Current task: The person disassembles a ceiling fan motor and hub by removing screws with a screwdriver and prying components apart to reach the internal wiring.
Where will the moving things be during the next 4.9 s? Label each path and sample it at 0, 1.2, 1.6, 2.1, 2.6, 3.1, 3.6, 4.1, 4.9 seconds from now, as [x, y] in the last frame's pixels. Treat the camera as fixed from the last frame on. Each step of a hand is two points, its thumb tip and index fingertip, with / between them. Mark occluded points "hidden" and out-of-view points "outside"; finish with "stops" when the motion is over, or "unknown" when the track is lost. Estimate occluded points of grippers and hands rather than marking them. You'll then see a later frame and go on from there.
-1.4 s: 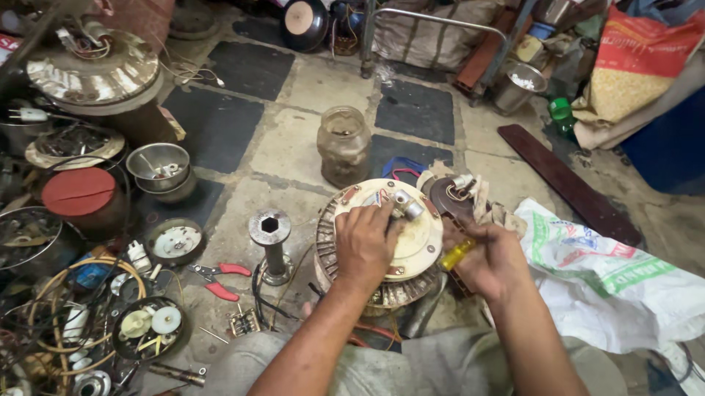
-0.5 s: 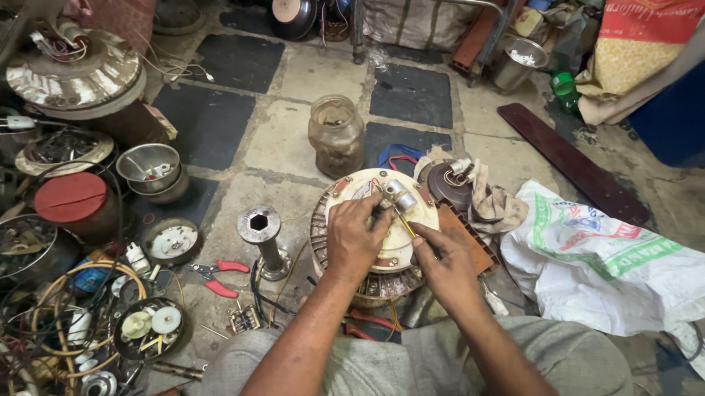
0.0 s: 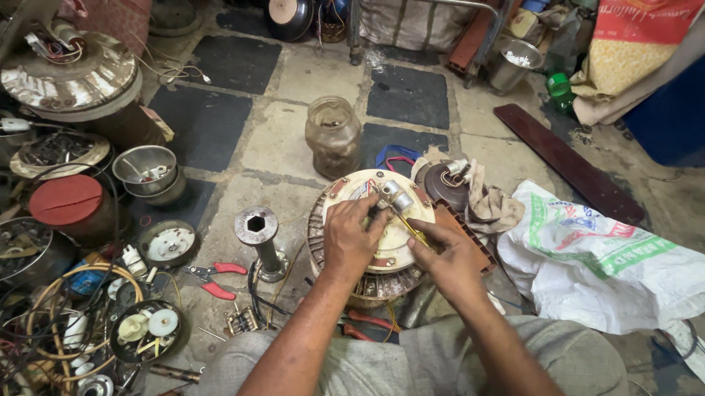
cream ceiling fan motor: [380, 223] [380, 223] [380, 223] [380, 223] [380, 223] [380, 223] [384, 226] [400, 214] [400, 215]
yellow-handled screwdriver: [413, 231] [420, 236] [481, 290] [465, 290] [465, 289] hidden hidden hidden [413, 179]
silver capacitor with wires: [397, 197] [410, 203] [356, 185] [209, 248] [220, 262] [217, 269] stops
left hand: [385, 215]/[375, 198] [398, 224]/[391, 207] [337, 214]/[320, 197] [201, 258]/[185, 258] [208, 270]/[195, 269] [259, 267]/[252, 257] [331, 208]/[330, 195] [397, 198]/[372, 174] [408, 197]/[394, 177]
right hand: [410, 241]/[411, 221] [421, 249]/[423, 237] [480, 304]/[483, 292] [472, 304]/[471, 292] [469, 296]/[463, 287] [455, 277]/[461, 253] [429, 219]/[426, 213] [440, 189]/[422, 219] [432, 180]/[426, 169]

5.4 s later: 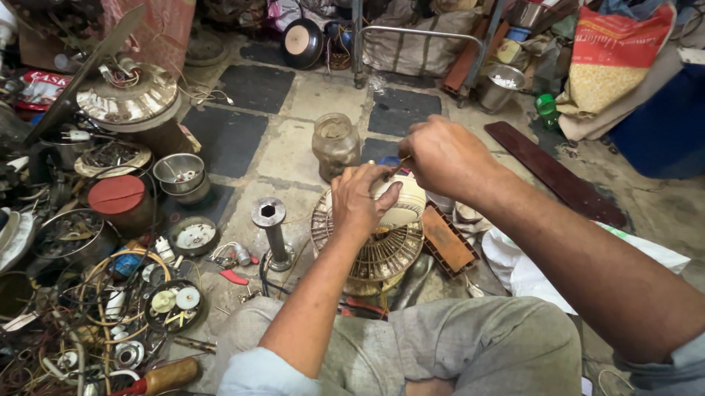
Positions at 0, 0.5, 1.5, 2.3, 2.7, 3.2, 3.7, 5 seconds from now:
yellow-handled screwdriver: [403, 161] [392, 170] [402, 160] [403, 160] [406, 145] [407, 167] hidden hidden
left hand: [400, 188]/[389, 171] [400, 185]/[386, 173] [398, 180]/[390, 175] [405, 180]/[391, 174] [410, 187]/[391, 173] [416, 189]/[396, 172] [415, 186]/[397, 171] [413, 199]/[380, 137]
right hand: [418, 164]/[409, 158] [401, 162]/[389, 155] [415, 115]/[405, 118] [423, 86]/[399, 110] [391, 138]/[410, 130] [410, 162]/[421, 155] [412, 165]/[415, 160] [400, 181]/[406, 170]

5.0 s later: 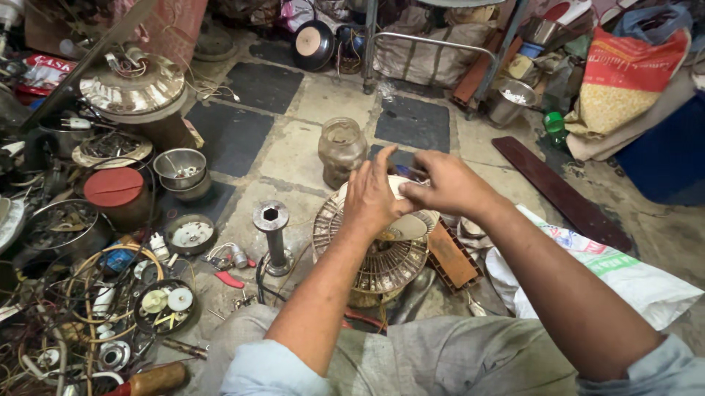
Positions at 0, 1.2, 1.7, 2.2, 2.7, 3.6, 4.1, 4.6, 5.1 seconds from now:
left hand: [420, 207]/[391, 143] [422, 211]/[393, 146] [421, 209]/[395, 148] [422, 208]/[396, 148] [424, 207]/[396, 148] [424, 204]/[396, 147] [420, 195]/[404, 167] [412, 180]/[410, 169] [414, 185]/[412, 172]
right hand: [408, 188]/[415, 178] [415, 186]/[416, 176] [414, 189]/[414, 179] [415, 189]/[412, 179] [418, 193]/[413, 180] [419, 192]/[419, 178] [420, 171]/[421, 172] [419, 173]/[420, 178] [419, 177]/[421, 181]

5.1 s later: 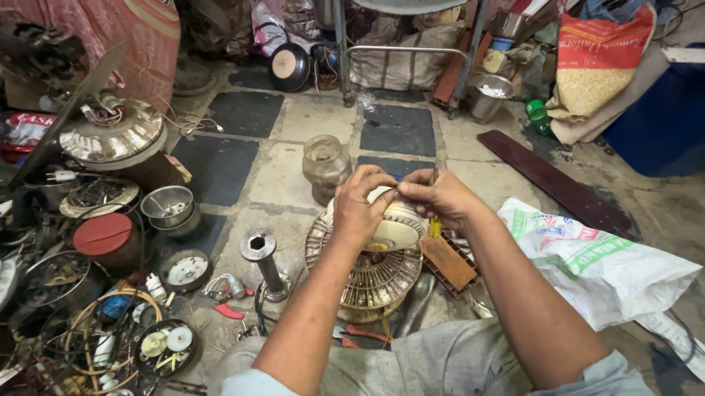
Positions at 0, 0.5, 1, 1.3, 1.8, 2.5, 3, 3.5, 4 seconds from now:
cream ceiling fan motor: [387, 223] [387, 227] [382, 228] [377, 227] [376, 226] [380, 220] [406, 215] [410, 208] [396, 201]
yellow-handled screwdriver: [434, 222] [435, 228] hidden hidden hidden hidden [434, 271] [453, 275] [418, 166]
left hand: [397, 196]/[393, 183] [399, 198]/[398, 186] [206, 269]/[189, 262] [220, 320]/[209, 318] [220, 318]/[219, 317] [380, 249]/[331, 203] [421, 239]/[397, 191] [421, 225]/[386, 193] [406, 214]/[385, 175]
right hand: [401, 188]/[404, 190] [417, 184]/[418, 188] [392, 212]/[407, 191] [386, 215]/[401, 192] [384, 215]/[398, 189] [401, 207]/[408, 187] [436, 218]/[423, 225] [457, 288]/[455, 280] [427, 171]/[416, 157]

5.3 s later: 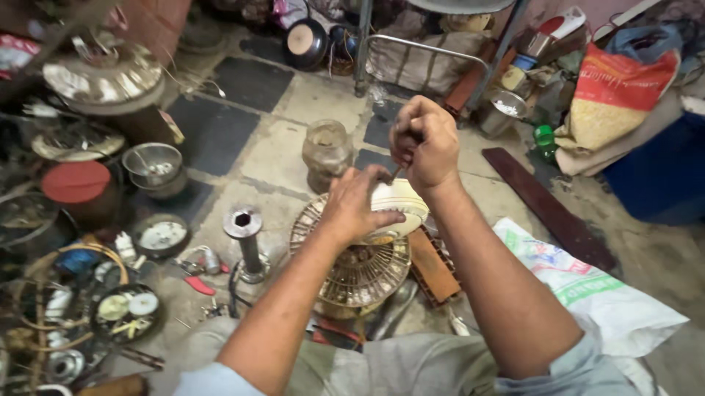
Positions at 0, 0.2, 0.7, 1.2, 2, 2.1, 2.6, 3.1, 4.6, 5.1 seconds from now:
yellow-handled screwdriver: [403, 161] [404, 154] [413, 156] [407, 165] [431, 150] [434, 147] [451, 137] [451, 141] hidden hidden
left hand: [403, 221]/[388, 174] [401, 221]/[386, 175] [405, 220]/[391, 176] [404, 218]/[391, 174] [404, 221]/[387, 178] [406, 221]/[389, 179] [406, 220]/[388, 180] [407, 221]/[385, 175] [396, 219]/[381, 151] [394, 219]/[382, 150]
right hand: [416, 122]/[407, 126] [406, 121]/[418, 109] [413, 167]/[410, 157] [424, 157]/[429, 153] [413, 167]/[412, 158] [412, 170]/[403, 158] [404, 175]/[418, 170] [406, 178]/[408, 172] [389, 186]/[403, 175] [389, 182]/[403, 182]

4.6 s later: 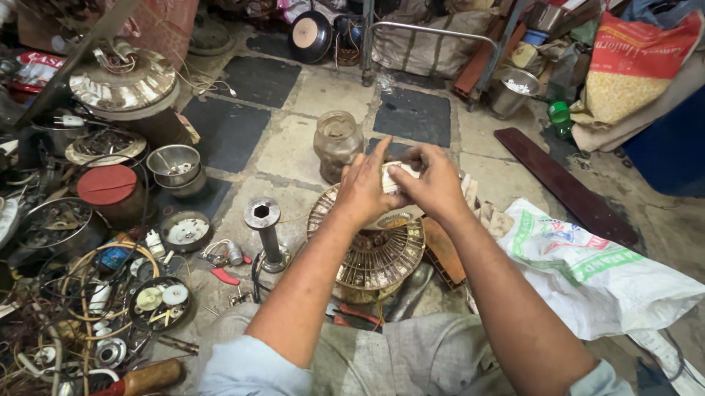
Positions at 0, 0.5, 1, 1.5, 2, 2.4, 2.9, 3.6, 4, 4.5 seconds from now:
left hand: [404, 203]/[385, 136] [402, 204]/[385, 135] [399, 203]/[386, 134] [395, 203]/[384, 134] [397, 205]/[386, 136] [404, 168]/[398, 156] [390, 160]/[386, 157] [392, 166]/[390, 162] [398, 167]/[396, 157] [398, 171]/[392, 158]
right hand: [395, 171]/[408, 159] [395, 168]/[409, 167] [398, 164]/[398, 158] [397, 167]/[399, 159] [400, 161]/[411, 161] [402, 150]/[405, 159] [398, 161]/[401, 157] [400, 165]/[402, 158] [403, 163]/[406, 149] [409, 163]/[409, 151]

